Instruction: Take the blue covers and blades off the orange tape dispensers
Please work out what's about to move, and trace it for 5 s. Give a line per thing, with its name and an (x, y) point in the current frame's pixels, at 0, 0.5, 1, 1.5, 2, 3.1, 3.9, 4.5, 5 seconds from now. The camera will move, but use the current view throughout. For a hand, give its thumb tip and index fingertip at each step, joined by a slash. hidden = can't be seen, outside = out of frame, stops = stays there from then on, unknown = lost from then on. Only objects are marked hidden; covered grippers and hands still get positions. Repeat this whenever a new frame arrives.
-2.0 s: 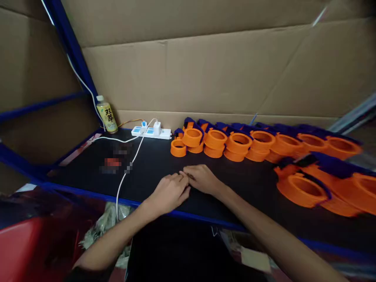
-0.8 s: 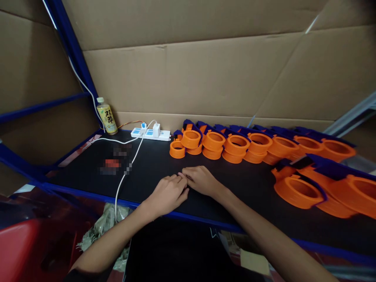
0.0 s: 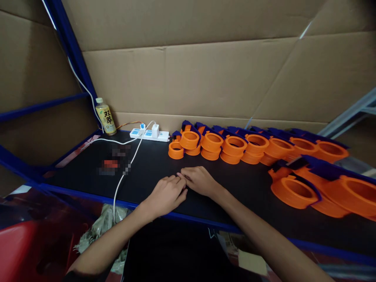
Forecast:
orange tape dispenser: (189, 138) (189, 138) (189, 138) (187, 136) (168, 188) (164, 191) (164, 232) (163, 220) (157, 205)
blue plastic cover: hidden hidden hidden hidden (179, 175) (182, 172) (158, 169) (152, 155) (177, 171)
small blue side cap: hidden hidden hidden hidden (161, 159) (155, 161) (176, 194) (164, 177) (155, 165)
left hand: (185, 189)/(184, 188) (186, 189)/(184, 188) (176, 182)/(174, 184) (177, 180)/(176, 183) (158, 159)/(165, 161) (156, 161)/(158, 157) (175, 192)/(189, 184) (161, 175)/(179, 172) (148, 161)/(168, 161)
right hand: (179, 173)/(188, 180) (179, 174)/(188, 181) (181, 171)/(186, 176) (187, 143)/(188, 139) (174, 218)/(166, 209) (180, 158)/(181, 162) (171, 193)/(162, 177) (152, 165)/(151, 159) (181, 187)/(179, 180)

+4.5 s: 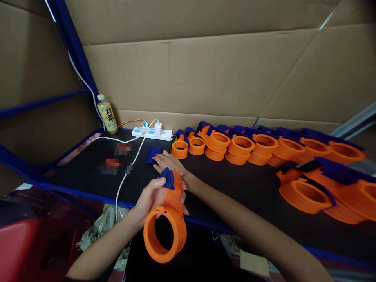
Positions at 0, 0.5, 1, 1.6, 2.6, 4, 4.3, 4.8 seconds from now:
orange tape dispenser: (166, 223) (161, 207) (158, 222) (159, 219) (173, 215) (171, 224) (185, 241) (175, 224)
blue plastic cover: (154, 154) (180, 171) (165, 162) (146, 154) stops
small blue side cap: (167, 178) (157, 165) (168, 177) (170, 175) (172, 173) hidden hidden hidden
metal blade: hidden hidden hidden hidden (163, 169) (213, 199) (215, 199) (220, 200)
black plastic roller: hidden hidden hidden hidden hidden (177, 181) (189, 189) (208, 187)
left hand: (164, 176)/(183, 173) (150, 161)/(171, 161) (163, 168)/(177, 170) (163, 165)/(175, 174) (170, 168)/(167, 174) (183, 181)/(183, 179) (196, 191)/(193, 187) (181, 178)/(182, 176)
right hand: (154, 165)/(153, 158) (184, 188)/(182, 180) (168, 186)/(164, 175) (149, 166)/(148, 155) (176, 180)/(171, 170) (224, 202)/(220, 202) (196, 198)/(187, 182) (208, 188)/(203, 181)

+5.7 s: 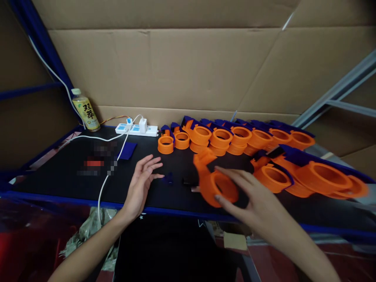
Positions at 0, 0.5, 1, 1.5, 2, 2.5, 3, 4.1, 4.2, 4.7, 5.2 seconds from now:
orange tape dispenser: (215, 183) (247, 176) stops
orange tape dispenser: (322, 175) (322, 175) (327, 163) (198, 201) (181, 236) (167, 221) (148, 235) (161, 218) (169, 226) (177, 233) (160, 218)
blue plastic cover: hidden hidden (307, 148) (187, 176) (187, 184) (187, 191) (129, 147) (125, 150) stops
small blue side cap: hidden hidden (282, 144) (167, 171) (172, 187) (153, 174) (143, 186) (159, 176) (168, 180) (173, 183) (173, 162)
metal blade: hidden hidden hidden hidden hidden hidden hidden hidden hidden (161, 178) (148, 167)
left hand: (150, 167)/(152, 157) (153, 168)/(158, 164) (156, 169)/(162, 168) (165, 177)/(177, 168) (172, 188)/(176, 182) (151, 173)/(163, 169) (142, 180)/(166, 177) (151, 169)/(167, 170) (157, 173)/(170, 176) (165, 178)/(167, 181) (150, 169)/(151, 172)
right hand: (219, 193)/(216, 169) (276, 173)/(290, 155) (304, 163)/(320, 149) (192, 217)/(204, 177) (189, 205)/(177, 187) (184, 167)/(184, 170) (137, 141)/(136, 138) (185, 175)/(177, 166) (182, 190)/(176, 172) (179, 191)/(173, 179) (177, 161)/(174, 160)

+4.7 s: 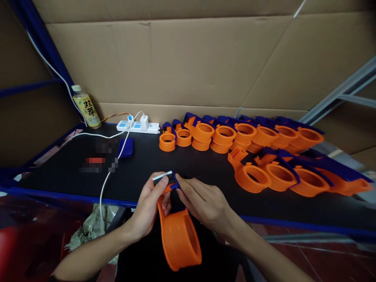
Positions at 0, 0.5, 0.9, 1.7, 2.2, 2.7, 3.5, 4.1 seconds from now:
orange tape dispenser: (179, 232) (161, 216) (160, 216) (159, 222) (174, 241) (169, 229) (198, 226) (240, 175)
small blue side cap: (175, 181) (175, 160) (169, 162) stops
metal blade: (162, 175) (149, 165) (157, 169) (198, 187) (199, 186) stops
black plastic roller: hidden (156, 169) (162, 174) (166, 178) (189, 192) (205, 178) stops
left hand: (167, 175)/(169, 179) (152, 166)/(152, 170) (162, 169)/(162, 174) (169, 175)/(169, 173) (185, 189)/(184, 186) (173, 178)/(176, 178) (176, 182)/(179, 173) (166, 178)/(169, 167)
right hand: (181, 189)/(175, 177) (179, 158)/(176, 158) (171, 157)/(168, 155) (207, 187)/(203, 187) (202, 197)/(193, 188) (215, 178)/(209, 174) (206, 251)/(197, 202) (234, 184)/(236, 160)

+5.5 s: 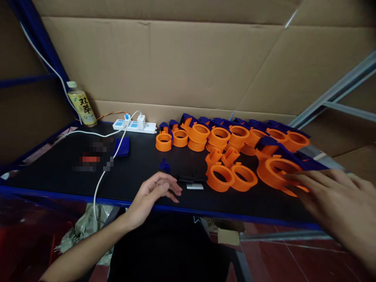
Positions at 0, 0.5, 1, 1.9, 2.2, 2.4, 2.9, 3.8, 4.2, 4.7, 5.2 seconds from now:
orange tape dispenser: (277, 170) (182, 206) (155, 210) (159, 211) (162, 205) (158, 209) (156, 200) (145, 191) (151, 196) (156, 198) (153, 197)
blue plastic cover: (288, 154) (190, 186) (167, 191) (173, 193) (173, 179) (166, 173) (172, 172) (121, 143) stops
small blue side cap: (266, 143) (161, 167) (145, 165) (155, 166) (160, 164) (159, 167) (141, 166) (135, 162) (150, 162) (154, 161) (164, 147)
left hand: (168, 182)/(176, 182) (162, 176)/(176, 173) (156, 172)/(163, 169) (163, 176)/(166, 172) (157, 170)/(165, 173) (154, 168)/(164, 173) (138, 167)/(148, 158) (124, 159)/(144, 155) (141, 159)/(150, 162) (147, 157)/(151, 165) (144, 158)/(150, 170)
right hand: (294, 187)/(285, 179) (208, 237)/(186, 232) (222, 183)/(220, 172) (194, 180)/(189, 173) (176, 180)/(173, 167) (169, 180)/(165, 174) (170, 151)/(171, 158) (133, 130)/(133, 136) (151, 169)/(148, 156) (158, 167)/(151, 156) (170, 148)/(168, 146)

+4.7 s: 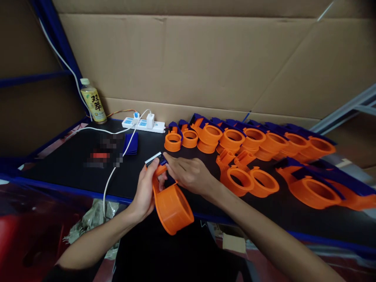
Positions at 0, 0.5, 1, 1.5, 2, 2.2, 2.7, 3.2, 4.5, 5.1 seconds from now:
orange tape dispenser: (172, 204) (167, 202) (164, 210) (162, 214) (163, 214) (164, 215) (166, 211) (166, 211) (284, 182) (284, 182)
small blue side cap: (164, 162) (175, 148) (174, 161) stops
metal blade: (153, 157) (151, 157) (161, 164) (185, 171) (200, 190) (205, 190) stops
black plastic roller: hidden hidden (164, 168) (167, 173) (169, 173) (171, 175) (197, 167) (195, 174) (199, 178) (199, 178)
left hand: (158, 157)/(161, 166) (155, 159)/(160, 171) (163, 166)/(165, 172) (168, 171)/(171, 171) (170, 171)/(172, 169) (174, 173)/(176, 172) (169, 167)/(173, 169) (168, 168)/(173, 170) stops
right hand: (169, 168)/(161, 157) (181, 149)/(178, 147) (177, 160)/(176, 158) (192, 172)/(191, 175) (211, 189)/(206, 191) (207, 187)/(199, 178) (200, 167)/(195, 164) (200, 168)/(194, 169) (300, 176)/(308, 167) (307, 195)/(307, 182)

